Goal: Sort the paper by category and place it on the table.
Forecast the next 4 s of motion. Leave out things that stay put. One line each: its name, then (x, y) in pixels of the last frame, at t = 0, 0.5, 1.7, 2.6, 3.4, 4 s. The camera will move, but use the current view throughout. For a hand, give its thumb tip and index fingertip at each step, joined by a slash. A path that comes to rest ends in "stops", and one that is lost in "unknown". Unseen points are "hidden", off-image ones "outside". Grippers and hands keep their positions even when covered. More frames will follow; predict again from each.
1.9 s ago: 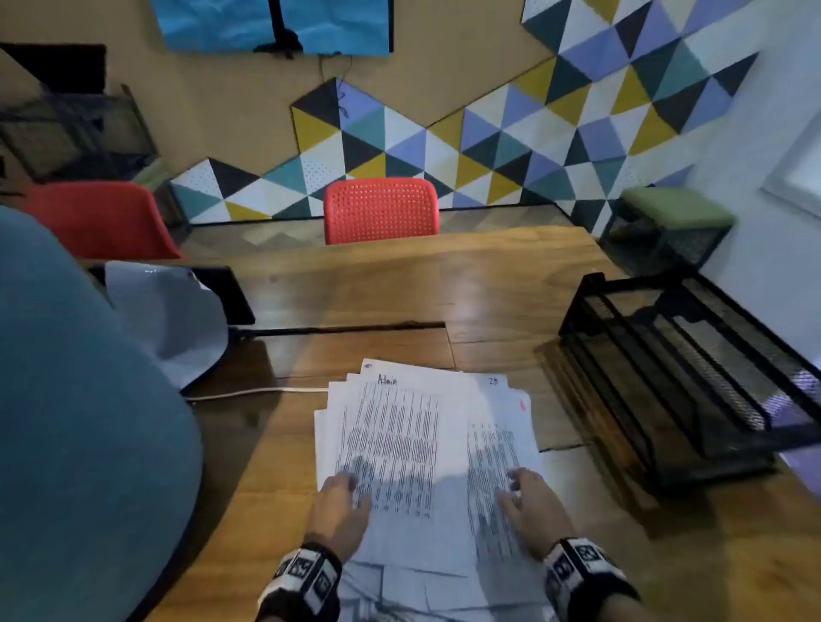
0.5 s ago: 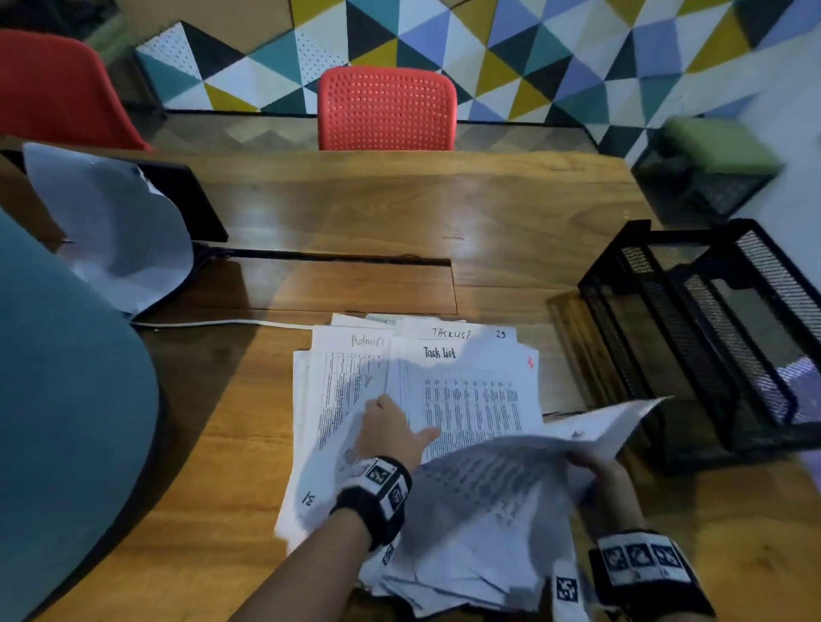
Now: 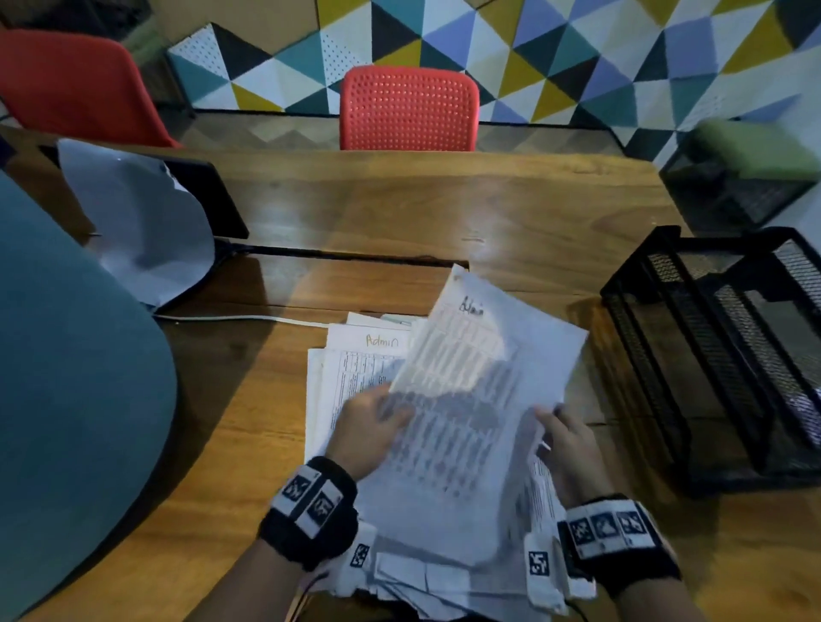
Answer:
printed sheet headed Admin with corner mark: (464, 417) (264, 446) (245, 440) stops
printed sheet headed Task list: (498, 447) (505, 462) (544, 457) (625, 457) stops
printed sheet headed Admin: hidden hidden (460, 394) (468, 438) (492, 483) (420, 403)
left hand: (417, 402)/(413, 396) (260, 442)/(212, 421) (423, 382)/(404, 373) (433, 413)/(413, 391) (432, 415)/(429, 405) (376, 393)/(372, 382)
right hand: (532, 411)/(531, 405) (559, 436)/(567, 433) (574, 464)/(574, 454) (568, 411)/(599, 394) (549, 446)/(545, 425) (518, 407)/(543, 389)

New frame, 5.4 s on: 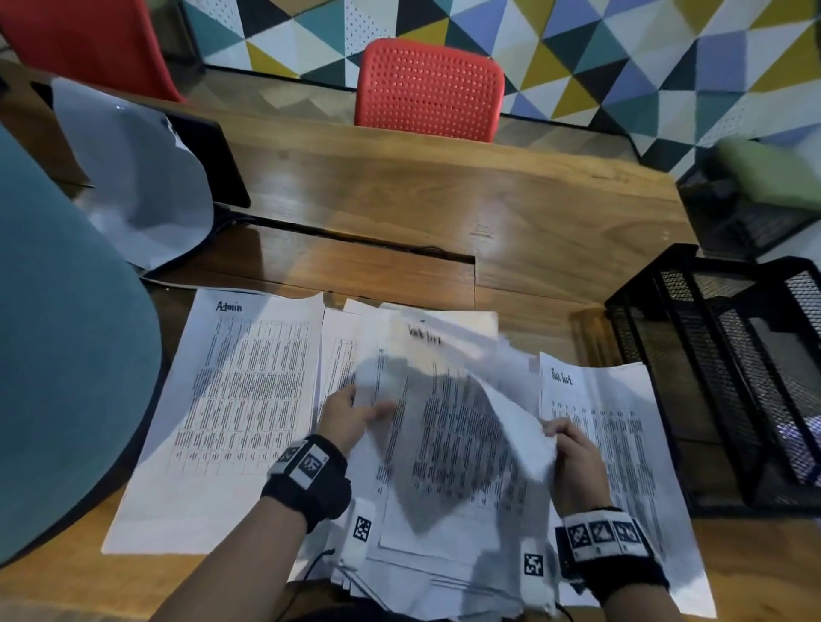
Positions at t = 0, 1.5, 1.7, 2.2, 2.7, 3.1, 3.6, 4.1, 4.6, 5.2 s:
Tasklist sheets numbered 29: (455, 442) (579, 476) (611, 476) (611, 476) hidden hidden hidden hidden hidden hidden
Tasklist sheets with red 23: hidden (464, 447) (454, 412) (449, 412) (553, 448) (606, 471) (623, 471) stops
ADMIN sheets numbered 31: hidden hidden hidden hidden (409, 468) (430, 474) (416, 452) (425, 423) (425, 431) (435, 449)
left hand: (396, 404)/(389, 394) (435, 405)/(428, 396) (408, 397)/(406, 376) (376, 359)/(389, 368) (413, 402)/(381, 382) (409, 427)/(385, 406) (402, 410)/(390, 383) (388, 393)/(371, 385) (379, 391)/(387, 396) (369, 378)/(377, 398)
right hand: (546, 439)/(540, 436) (628, 460)/(663, 442) (529, 422)/(546, 402) (543, 431)/(538, 427) (598, 437)/(604, 426) (624, 463)/(657, 441) (478, 434)/(494, 438) (489, 429)/(494, 429) (477, 419)/(501, 415) (526, 451)/(523, 453)

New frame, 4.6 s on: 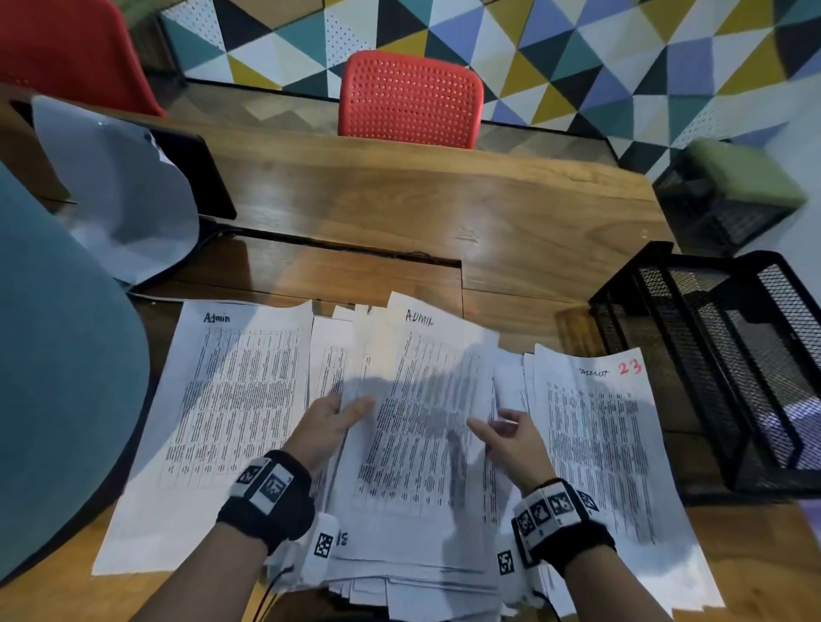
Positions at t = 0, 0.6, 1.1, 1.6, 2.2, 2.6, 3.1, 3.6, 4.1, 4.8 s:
ADMIN sheets numbered 31: (417, 433) (427, 450) (442, 436) (262, 424) (215, 428) stops
bunch of Task list sheets: hidden hidden hidden (440, 453) (457, 446) (398, 414) (431, 445) (432, 471) (438, 460) (435, 472)
left hand: (370, 396)/(378, 400) (361, 384)/(369, 403) (409, 423)/(395, 427) (204, 390)/(198, 367) (433, 422)/(411, 401) (353, 398)/(348, 383) (333, 392)/(335, 390) (354, 407)/(334, 378) (367, 376)/(369, 396) (363, 402)/(345, 397)
right hand: (468, 419)/(492, 415) (516, 448)/(513, 450) (485, 427)/(486, 413) (493, 437)/(504, 435) (486, 448)/(498, 438) (487, 410)/(493, 406) (506, 416)/(495, 408) (511, 431)/(505, 434) (513, 446)/(514, 432) (500, 452)/(496, 435)

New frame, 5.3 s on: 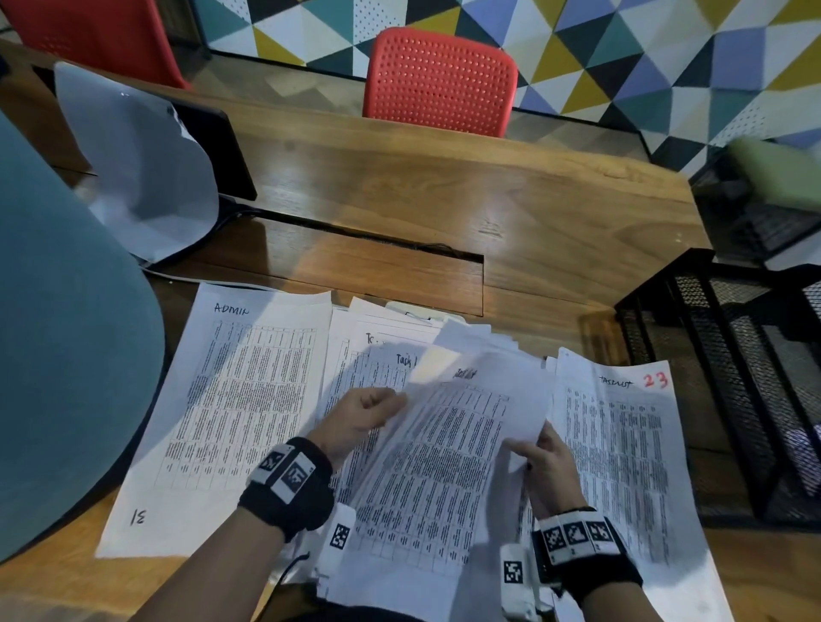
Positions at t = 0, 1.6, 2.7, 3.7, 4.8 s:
bunch of Task list sheets: (443, 475) (450, 484) (607, 468) stops
bunch of Admin sheets: hidden (388, 371) (404, 469) (399, 461) (261, 417)
left hand: (407, 390)/(407, 423) (404, 393)/(397, 392) (391, 420)/(368, 386) (353, 383)/(334, 378) (227, 422)/(196, 381)
right hand: (506, 447)/(510, 420) (522, 455)/(523, 448) (669, 421)/(676, 433) (440, 422)/(442, 418) (491, 439)/(490, 441)

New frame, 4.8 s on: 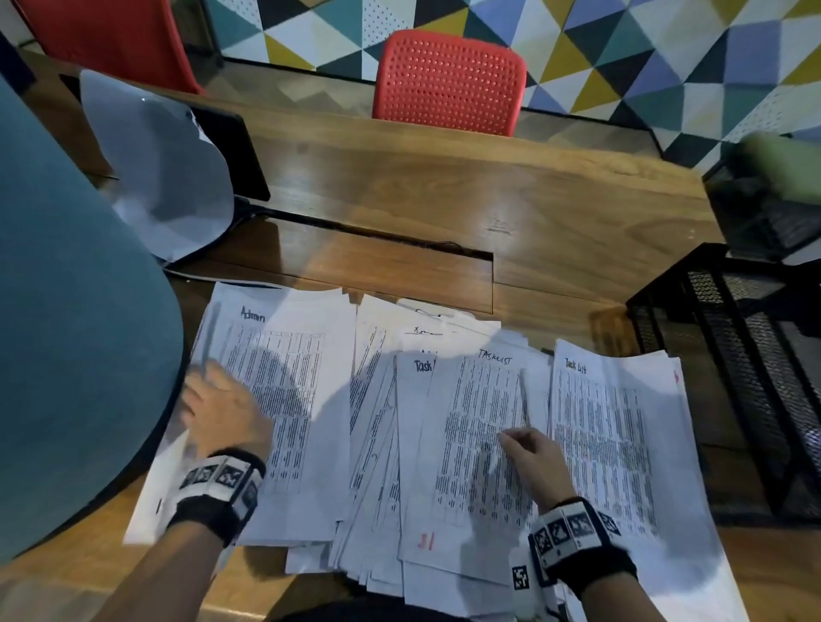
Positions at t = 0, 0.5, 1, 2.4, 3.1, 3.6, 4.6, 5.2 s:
bunch of Admin sheets: (276, 410) (253, 410) stops
Tasklist sheets with red corner note: (468, 462) (468, 462) (466, 442) (545, 435) (656, 474) stops
printed sheet headed Admin: hidden hidden hidden (420, 392) (469, 454) (477, 458) (460, 469) (373, 424)
Task list sheets numbered 11: hidden hidden hidden hidden (385, 373) (392, 397) hidden (509, 432)
left hand: (243, 415)/(214, 375) (429, 396)/(407, 366) (424, 402)/(408, 392) (401, 394)/(394, 368) (417, 391)/(408, 384) (397, 377)/(380, 368) (413, 366)/(385, 361) (329, 375)/(311, 361)
right hand: (502, 434)/(500, 436) (502, 445)/(500, 445) (516, 432)/(536, 420) (609, 427)/(612, 428) (509, 412)/(518, 401) (553, 424)/(544, 414) (527, 429)/(529, 447) (545, 411)/(540, 404)

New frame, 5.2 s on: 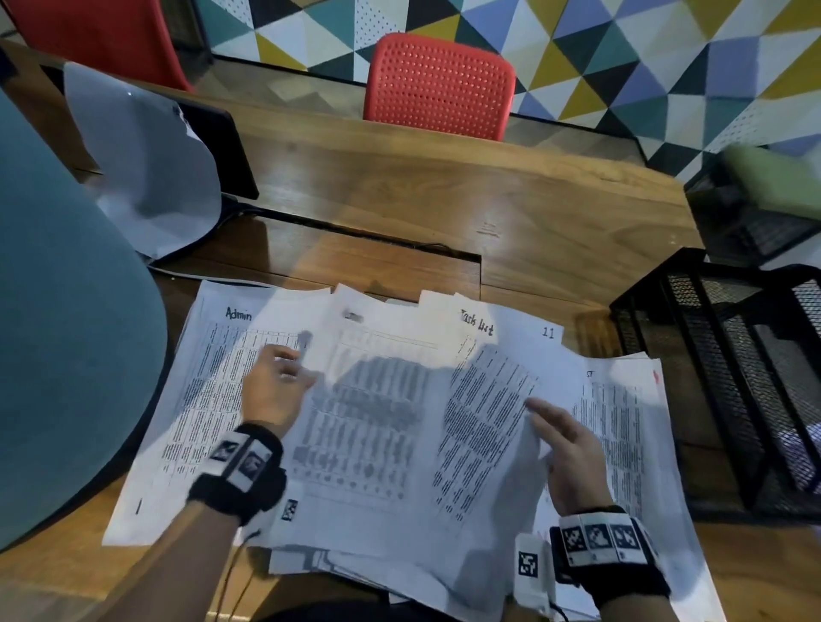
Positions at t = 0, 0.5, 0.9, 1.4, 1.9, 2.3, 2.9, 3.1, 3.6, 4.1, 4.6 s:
printed sheet headed Admin: (359, 423) (224, 409) stops
Task list sheets numbered 11: (494, 430) (474, 423) (472, 430) (466, 430) (460, 456) (448, 464) (595, 472) (585, 473) (617, 461) stops
ADMIN sheets numbered 30: hidden hidden hidden hidden hidden hidden (444, 472) (444, 472) (436, 446) (446, 448) (452, 446)
left hand: (315, 374)/(298, 360) (360, 373)/(322, 333) (415, 355)/(424, 373) (407, 361)/(410, 379) (420, 373)/(410, 386) (408, 341)/(436, 378) (416, 417)/(383, 401) (419, 409)/(401, 404) (397, 399)/(383, 383) (382, 376)/(385, 378) (379, 359)/(379, 365)
right hand: (529, 409)/(524, 403) (539, 411)/(541, 395) (558, 414)/(554, 420) (558, 409)/(541, 420) (539, 453)/(539, 447) (509, 443)/(519, 431) (667, 452)/(674, 442) (616, 431)/(649, 410) (493, 415)/(499, 409) (537, 431)/(529, 424) (541, 429)/(546, 437)

